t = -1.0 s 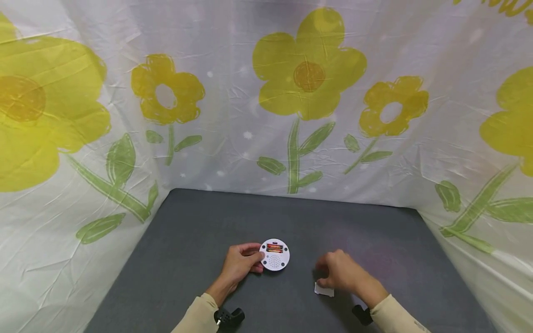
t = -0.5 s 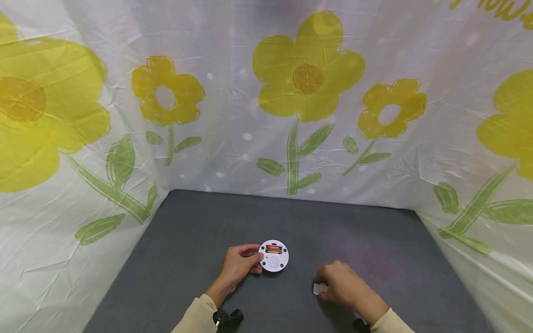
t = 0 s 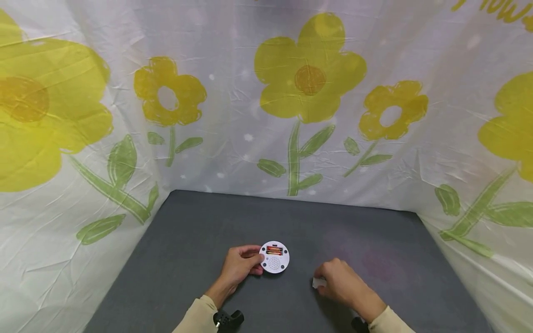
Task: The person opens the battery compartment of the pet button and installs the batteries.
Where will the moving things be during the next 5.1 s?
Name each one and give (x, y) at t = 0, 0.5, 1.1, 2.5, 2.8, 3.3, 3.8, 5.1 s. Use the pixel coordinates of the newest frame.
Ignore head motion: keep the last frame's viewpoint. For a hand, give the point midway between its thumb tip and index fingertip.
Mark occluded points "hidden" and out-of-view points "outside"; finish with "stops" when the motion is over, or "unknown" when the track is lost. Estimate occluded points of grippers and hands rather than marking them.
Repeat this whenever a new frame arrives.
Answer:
small white battery cover: (320, 283) (308, 258) (286, 244) (271, 249) stops
right hand: (315, 284) (301, 258) (280, 245) (266, 249) (267, 247) (274, 245) (276, 249) (286, 252)

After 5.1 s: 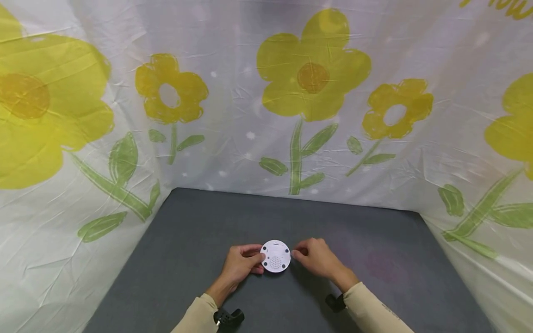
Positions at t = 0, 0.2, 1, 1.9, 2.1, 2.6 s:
round white and pink pet button: (276, 256) (276, 256) (276, 245) (277, 234) (277, 231) (277, 242)
left hand: (261, 252) (261, 252) (261, 242) (260, 233) (261, 234) (263, 240)
right hand: (287, 252) (283, 255) (281, 246) (285, 233) (284, 236) (284, 242)

